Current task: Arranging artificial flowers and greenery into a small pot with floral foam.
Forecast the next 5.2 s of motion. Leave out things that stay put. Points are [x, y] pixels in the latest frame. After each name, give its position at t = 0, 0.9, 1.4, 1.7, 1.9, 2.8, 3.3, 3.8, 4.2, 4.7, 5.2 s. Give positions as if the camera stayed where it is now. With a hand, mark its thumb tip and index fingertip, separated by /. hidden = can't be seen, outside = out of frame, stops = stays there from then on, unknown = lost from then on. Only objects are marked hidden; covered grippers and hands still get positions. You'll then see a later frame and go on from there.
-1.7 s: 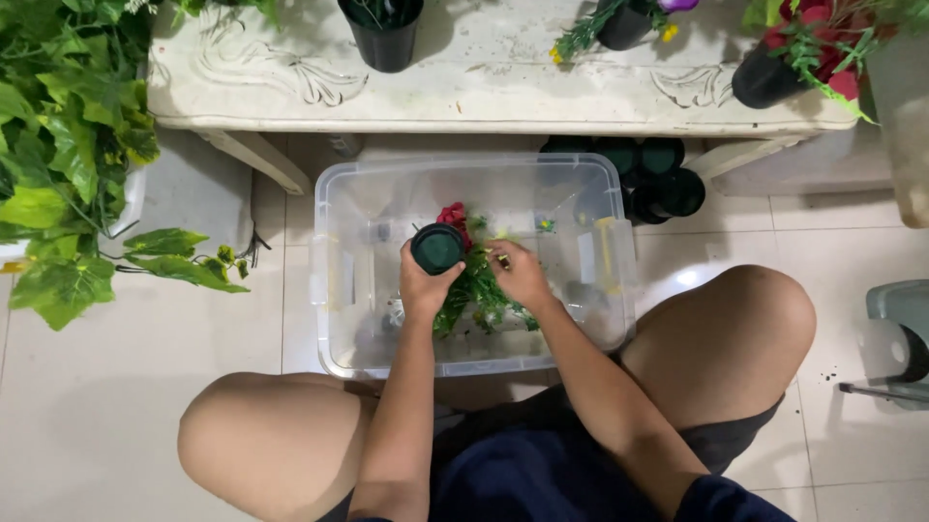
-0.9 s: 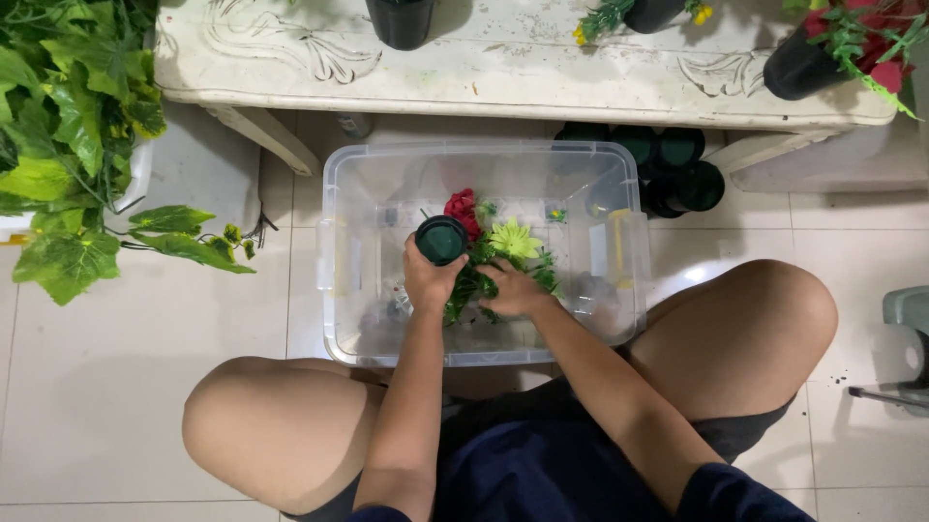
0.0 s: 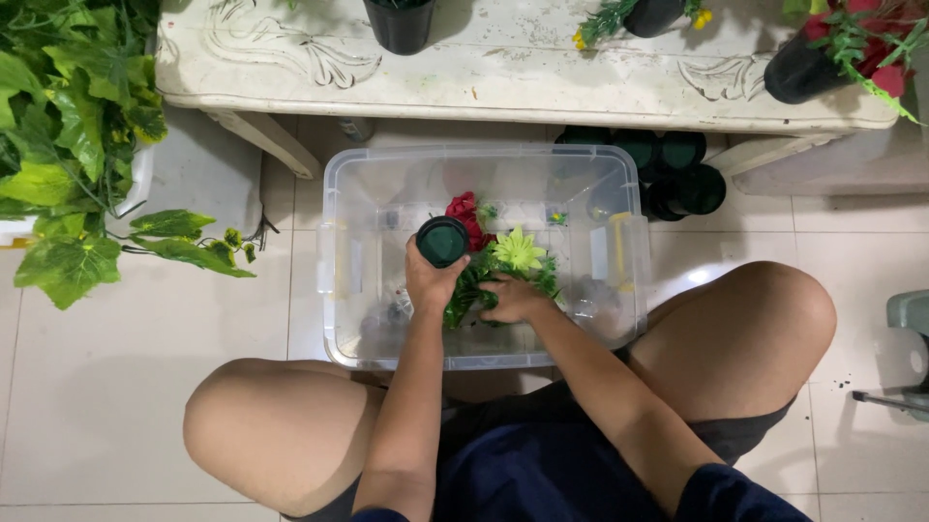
small black pot with green foam: [443, 242] [438, 236] [440, 238] [453, 242] [454, 242] [455, 242] [453, 239] [453, 237] [472, 235] [485, 249] [483, 268]
white lily stem: [402, 302] [402, 302] [402, 302] [402, 302] [402, 302] [402, 302] [473, 278] [474, 277] [418, 221] [452, 210] [503, 220]
bushy green sprig: [478, 276] [495, 264] [531, 259] stops
red flower stem: [466, 218] [483, 218] [488, 213] stops
lime green spiky flower: [518, 249] [549, 226] [550, 212] stops
left hand: [467, 253]/[420, 234] [463, 247]/[414, 230] [466, 252]/[418, 231] [476, 257]/[431, 229] [477, 257]/[432, 230] [477, 256]/[430, 231] [476, 255]/[430, 229] [476, 254]/[429, 228] [496, 254]/[448, 220] [511, 273]/[459, 230] [514, 292]/[454, 251]
right hand: [478, 314]/[479, 286] [524, 260]/[526, 239] [481, 318]/[466, 292] [507, 311]/[494, 282] [505, 311]/[492, 280] [502, 315]/[492, 279] [494, 322]/[491, 288] [506, 317]/[494, 287] [485, 279]/[493, 283] [501, 264]/[507, 277] [522, 266]/[519, 252]

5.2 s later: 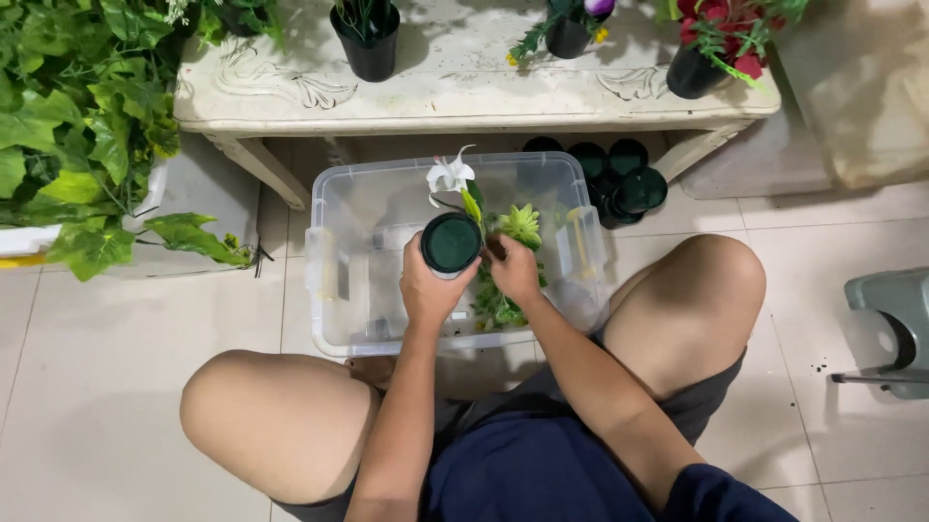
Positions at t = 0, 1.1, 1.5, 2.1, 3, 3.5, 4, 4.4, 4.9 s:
small black pot with green foam: [451, 244] [478, 271] [493, 281] [492, 280] [485, 277] stops
white lily stem: [457, 184] [504, 186] [513, 193] [516, 178] [519, 171] [510, 169] [501, 170] [483, 163] [496, 161]
left hand: [479, 262]/[426, 231] [502, 290]/[457, 262] [519, 305]/[472, 272] [517, 307]/[473, 269] [510, 300]/[466, 264] stops
right hand: [490, 252]/[487, 241] [508, 236]/[512, 235] [520, 230]/[520, 233] [512, 232]/[512, 226] [497, 245]/[506, 249] [496, 246]/[503, 251] [490, 247]/[497, 244] [484, 247]/[493, 230] [486, 249]/[495, 247]

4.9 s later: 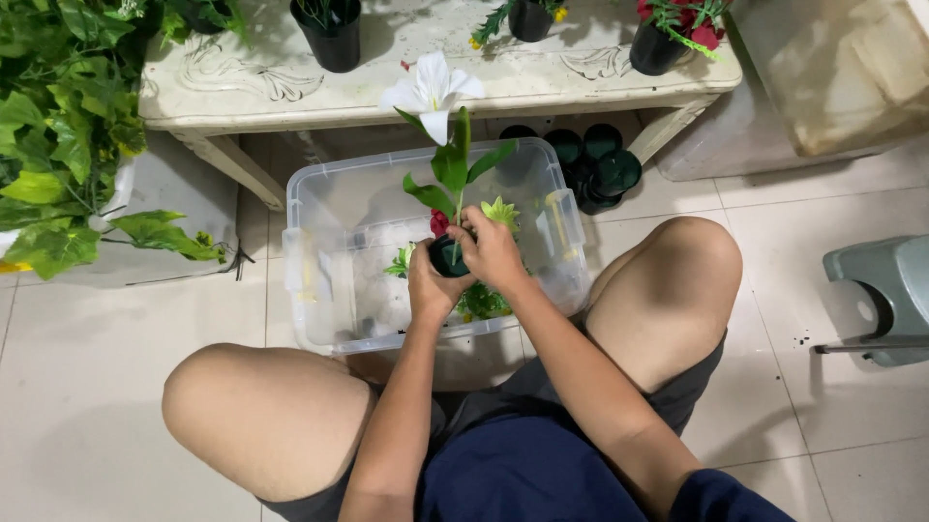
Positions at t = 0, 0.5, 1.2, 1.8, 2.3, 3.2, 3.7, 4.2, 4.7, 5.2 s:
small black pot with green foam: [449, 257] [443, 256] [447, 252] [441, 246] [427, 242] [421, 243] [421, 243] [423, 244] [423, 245] [413, 245]
white lily stem: [443, 128] [444, 132] [428, 142] [406, 144] [396, 155] [393, 174] [388, 169] [391, 164] [397, 167] [354, 179]
bushy green sprig: hidden hidden hidden [474, 275] [474, 275] [480, 264] [465, 259] [481, 247] [476, 235] [464, 227]
lime green spiky flower: [499, 215] [499, 215] [499, 215] [499, 215] [499, 215] [499, 215] [499, 215] [499, 215] [499, 215] [413, 205]
left hand: [480, 273]/[438, 243] [474, 270]/[433, 246] [479, 265]/[433, 241] [475, 254]/[424, 233] [457, 251]/[410, 231] [449, 248]/[401, 232] [449, 249]/[402, 235] [452, 254]/[404, 236] [452, 250]/[402, 234] [442, 245]/[391, 235]
right hand: [450, 226]/[459, 224] [447, 230]/[457, 233] [446, 233]/[455, 220] [482, 214]/[476, 210] [483, 241]/[483, 235] [475, 278]/[476, 250] [485, 260]/[480, 269] [454, 308]/[460, 285] [470, 280]/[471, 279] [484, 267]/[482, 262]

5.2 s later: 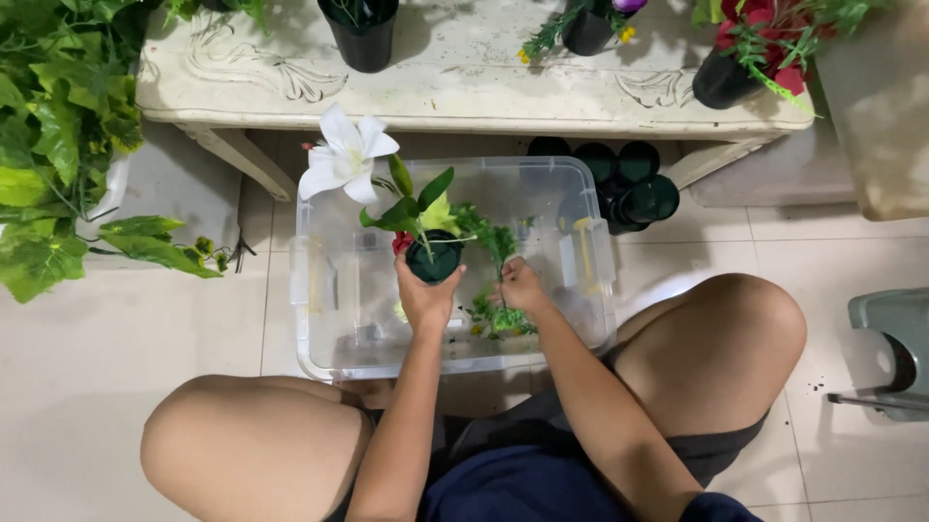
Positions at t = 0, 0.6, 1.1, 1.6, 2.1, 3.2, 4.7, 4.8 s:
small black pot with green foam: [433, 257] [442, 259] [445, 260] [456, 263] stops
white lily stem: [374, 180] [406, 173] [410, 169] [432, 163] [455, 158] [461, 183] [449, 178] [445, 176]
bushy green sprig: [486, 236] [468, 227] [475, 227] [485, 235] stops
lime green spiky flower: [438, 216] [499, 208] [520, 263] stops
left hand: [465, 262]/[410, 244] [473, 271]/[418, 247] [476, 270]/[422, 246] [480, 274]/[432, 249] [484, 284]/[442, 254] [486, 282]/[445, 251] [483, 280]/[437, 249] [478, 275]/[431, 248]
right hand: [503, 280]/[500, 273] [507, 286]/[499, 273] [502, 280]/[494, 266] [509, 228]/[500, 225] [460, 251]/[463, 246] [464, 245]/[470, 243] [494, 229]/[491, 229] [504, 237]/[501, 233]

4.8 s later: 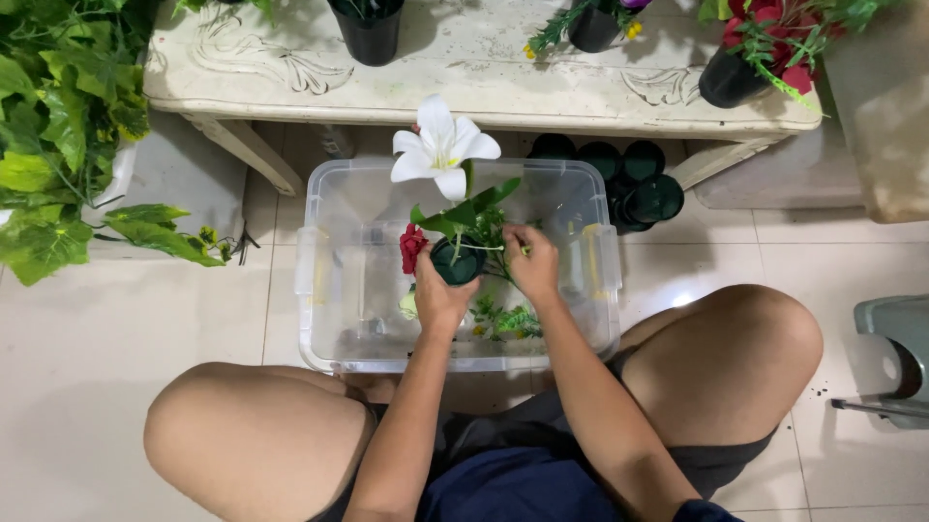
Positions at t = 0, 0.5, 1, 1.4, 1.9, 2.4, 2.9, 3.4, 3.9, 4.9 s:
small black pot with green foam: [457, 260] [456, 258] [455, 260] [455, 261] [450, 259] [448, 261] [452, 264] [471, 264] [496, 270] [511, 277]
white lily stem: [451, 174] [442, 183] [440, 184] [437, 182] [429, 180] [426, 167] [412, 153] [433, 150] [454, 122] [445, 119]
bushy green sprig: [491, 232] [491, 232] [491, 232] [486, 242] [491, 243] [491, 233] [515, 246] [560, 234] [647, 203] [615, 162]
left hand: [482, 273]/[436, 245] [483, 276]/[434, 247] [483, 274]/[436, 247] [483, 274]/[433, 246] [479, 273]/[427, 249] [476, 273]/[425, 250] [481, 277]/[427, 255] [501, 287]/[446, 252] [529, 292]/[472, 245] [547, 301]/[494, 243]
right hand: [510, 236]/[506, 232] [505, 299]/[517, 279] [504, 296]/[511, 283] [501, 304]/[505, 293] [493, 303]/[507, 298] [497, 292]/[502, 286] [506, 283]/[514, 272] [525, 264]/[527, 246] [538, 245]/[537, 223] [525, 226]/[528, 208]

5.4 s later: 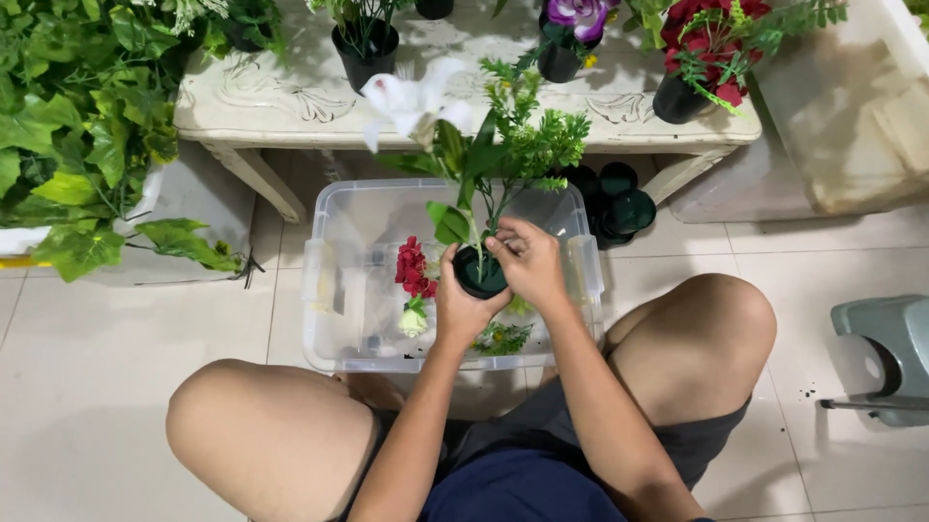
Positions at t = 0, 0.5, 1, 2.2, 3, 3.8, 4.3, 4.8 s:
bushy green sprig: [525, 138] [524, 145] [507, 171] [505, 180] [506, 176] [490, 168] [501, 177] [504, 179]
right hand: [490, 241]/[497, 225] [487, 246]/[491, 235] [483, 253]/[484, 242] [482, 265]/[487, 260] [484, 246]/[491, 245] [478, 246]/[484, 240] [480, 251]/[486, 250] [483, 248]/[490, 242]

